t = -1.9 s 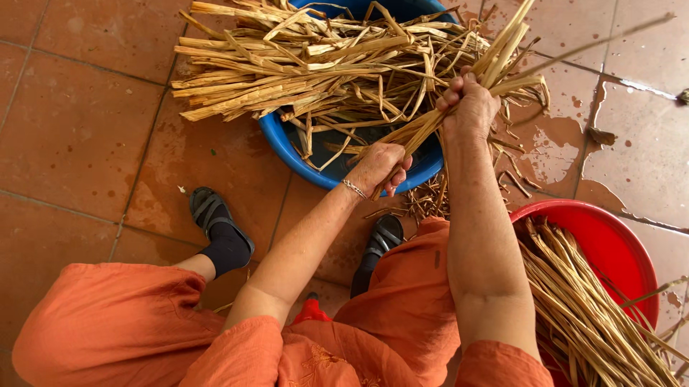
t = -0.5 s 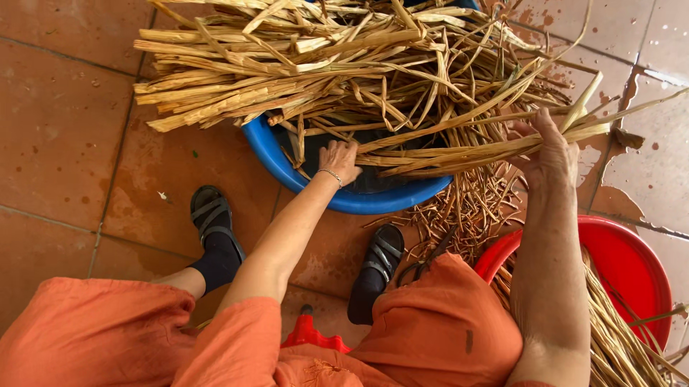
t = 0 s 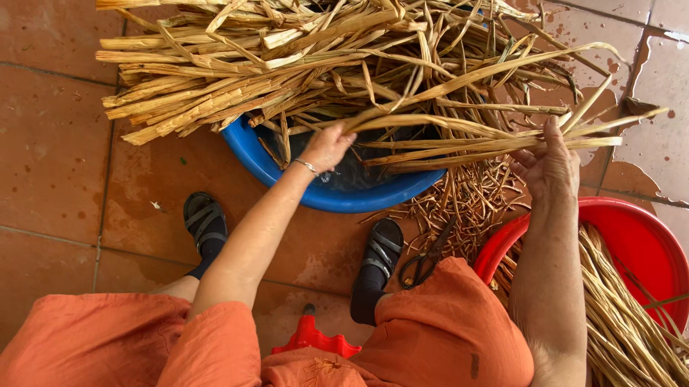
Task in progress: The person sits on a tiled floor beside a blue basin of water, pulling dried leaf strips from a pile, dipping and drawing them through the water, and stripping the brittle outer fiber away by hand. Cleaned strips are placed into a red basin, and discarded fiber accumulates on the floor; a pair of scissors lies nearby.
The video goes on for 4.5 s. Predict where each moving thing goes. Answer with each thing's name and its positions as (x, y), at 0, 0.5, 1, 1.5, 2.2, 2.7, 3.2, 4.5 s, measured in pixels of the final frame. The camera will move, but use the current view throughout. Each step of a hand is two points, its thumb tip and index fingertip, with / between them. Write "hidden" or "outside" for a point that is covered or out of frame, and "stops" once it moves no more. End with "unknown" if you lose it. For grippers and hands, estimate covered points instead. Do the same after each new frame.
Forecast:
bundle of dried leaf strips: (458, 134) (476, 126) (467, 125) (422, 121) (409, 149) (399, 149) (386, 159) (337, 126)
left hand: (354, 139)/(353, 137) (397, 153)/(389, 143) (384, 161)/(378, 154) (347, 170)/(349, 167) (335, 149)/(338, 133) (290, 127)/(305, 131) (305, 139)/(318, 120) (132, 142)/(139, 138)
right hand: (553, 119)/(541, 132) (522, 128)/(520, 125) (514, 122)/(503, 123) (374, 173)/(362, 135) (361, 161)/(357, 137) (352, 163)/(354, 137) (340, 166)/(331, 137) (399, 104)/(397, 103)

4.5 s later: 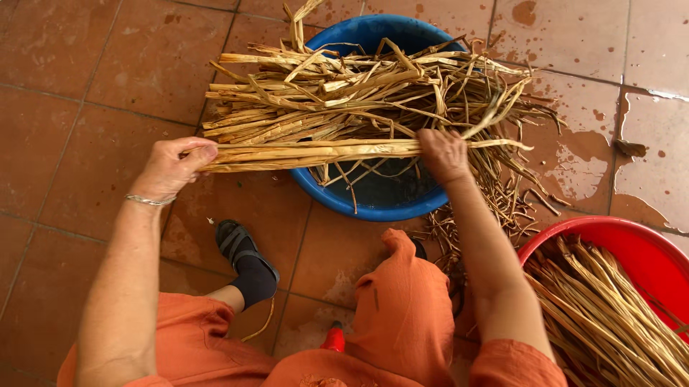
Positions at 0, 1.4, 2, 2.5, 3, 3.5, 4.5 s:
bundle of dried leaf strips: (371, 149) (395, 148) (411, 136) (412, 140) (387, 136) (378, 132) (375, 146)
black scissors: (452, 272) (452, 272) (452, 272) (452, 272) (451, 275) (449, 279) (471, 268)
left hand: (219, 153)/(222, 152) (293, 153)/(296, 148) (376, 187)/(386, 125) (402, 153)/(412, 144) (392, 138)/(395, 147) (370, 138)/(373, 146) (378, 159)/(385, 152)
right hand: (421, 136)/(419, 135) (447, 157)/(448, 146) (408, 152)/(402, 142) (458, 222)/(466, 218) (427, 291)/(442, 286) (427, 293)/(442, 289) (470, 293)/(468, 253)

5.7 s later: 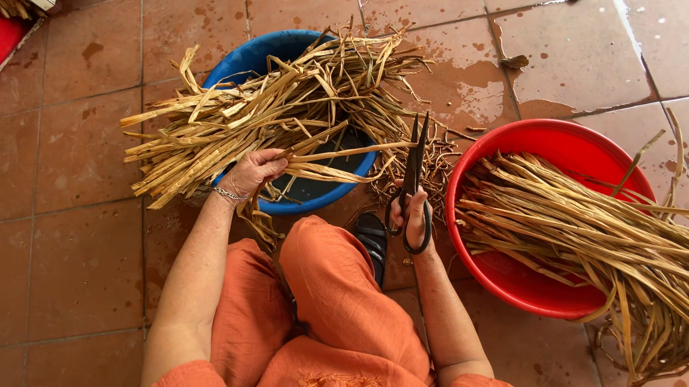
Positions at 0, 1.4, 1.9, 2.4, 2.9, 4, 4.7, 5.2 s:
bundle of dried leaf strips: (285, 157) (286, 114) (565, 173) (610, 224) hidden hidden hidden hidden
black scissors: (413, 188) (410, 241) stops
single dried leaf strip: hidden hidden hidden hidden hidden (360, 156) (420, 124) (400, 148)
left hand: (285, 163)/(294, 160) (292, 130)/(297, 126) (372, 152)/(367, 101) (301, 148)/(299, 127) (284, 170)/(283, 164) (340, 183)/(339, 175) (409, 135)/(405, 143) (377, 163)/(377, 174)
right hand: (424, 193)/(397, 183) (309, 192)/(323, 157) (534, 168)/(533, 163) outside/(677, 253) (552, 196)/(544, 195) (350, 124)/(349, 129) (440, 67)/(433, 71) (492, 60)/(484, 58)

